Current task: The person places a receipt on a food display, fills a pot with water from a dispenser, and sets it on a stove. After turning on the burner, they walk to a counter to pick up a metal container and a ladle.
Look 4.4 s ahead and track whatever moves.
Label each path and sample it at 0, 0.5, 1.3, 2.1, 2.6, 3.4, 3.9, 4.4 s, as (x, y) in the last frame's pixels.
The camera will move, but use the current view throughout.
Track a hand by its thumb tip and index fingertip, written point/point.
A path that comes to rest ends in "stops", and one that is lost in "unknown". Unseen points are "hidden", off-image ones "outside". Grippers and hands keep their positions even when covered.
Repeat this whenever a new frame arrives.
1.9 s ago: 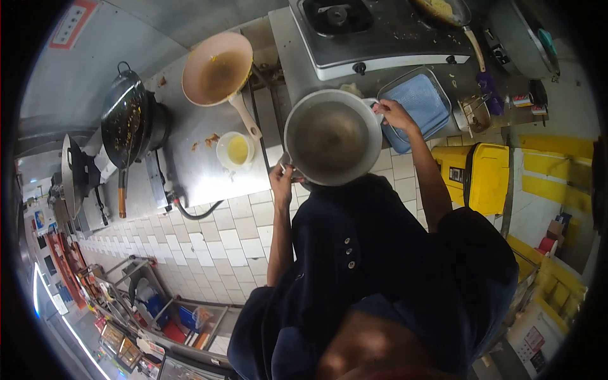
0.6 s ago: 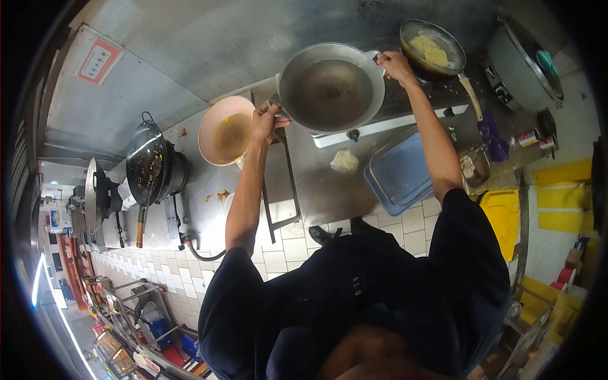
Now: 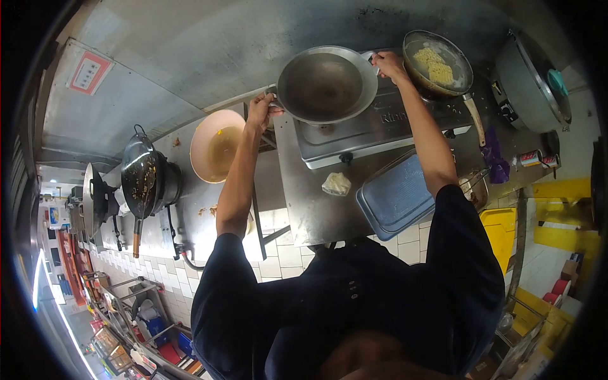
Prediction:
left hand: (273, 94)/(279, 96) (273, 92)/(278, 94) (269, 111)/(270, 112) (355, 158)/(349, 167) (338, 149)/(346, 159) stops
right hand: (373, 55)/(375, 64) (373, 54)/(375, 63) (399, 127)/(401, 121) (382, 317)/(378, 317) (397, 322)/(394, 320) (427, 348)/(424, 348) (418, 349)/(413, 351) (424, 337)/(425, 335)

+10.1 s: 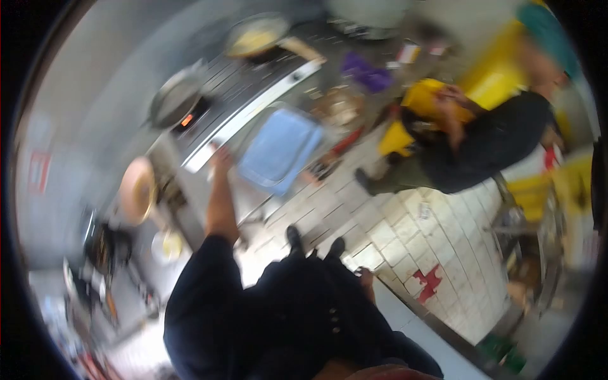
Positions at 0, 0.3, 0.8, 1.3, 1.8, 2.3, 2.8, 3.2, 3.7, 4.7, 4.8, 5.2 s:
right hand: (353, 276)/(356, 267) (364, 267)/(361, 267) (358, 274)/(359, 270) (359, 275)/(357, 272) (362, 269)/(359, 268) (363, 270)/(359, 270) (357, 275)/(357, 272) (365, 273)/(363, 271) (357, 279)/(361, 275) stops

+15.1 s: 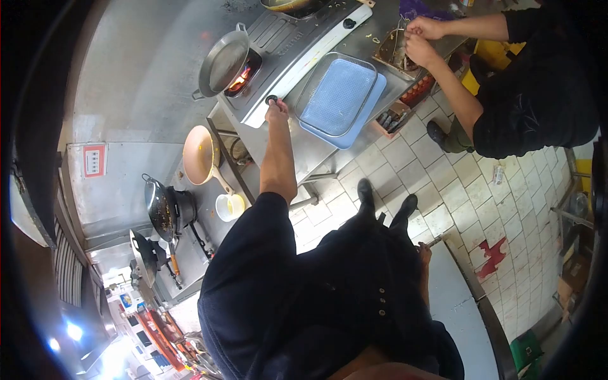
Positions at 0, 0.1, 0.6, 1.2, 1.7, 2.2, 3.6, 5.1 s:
left hand: (270, 100)/(278, 100) (271, 100)/(278, 100) (270, 100)/(278, 101) (269, 99)/(279, 101) (270, 98)/(278, 103) (271, 98)/(277, 103) (289, 152)/(293, 155) (276, 101)/(280, 102)
right hand: (418, 246)/(419, 243) (422, 244)/(421, 242) (428, 240)/(425, 240) (427, 238)/(425, 237) (426, 236)/(424, 236) (425, 239)/(423, 238) (424, 233)/(422, 231) (433, 230)/(432, 226)

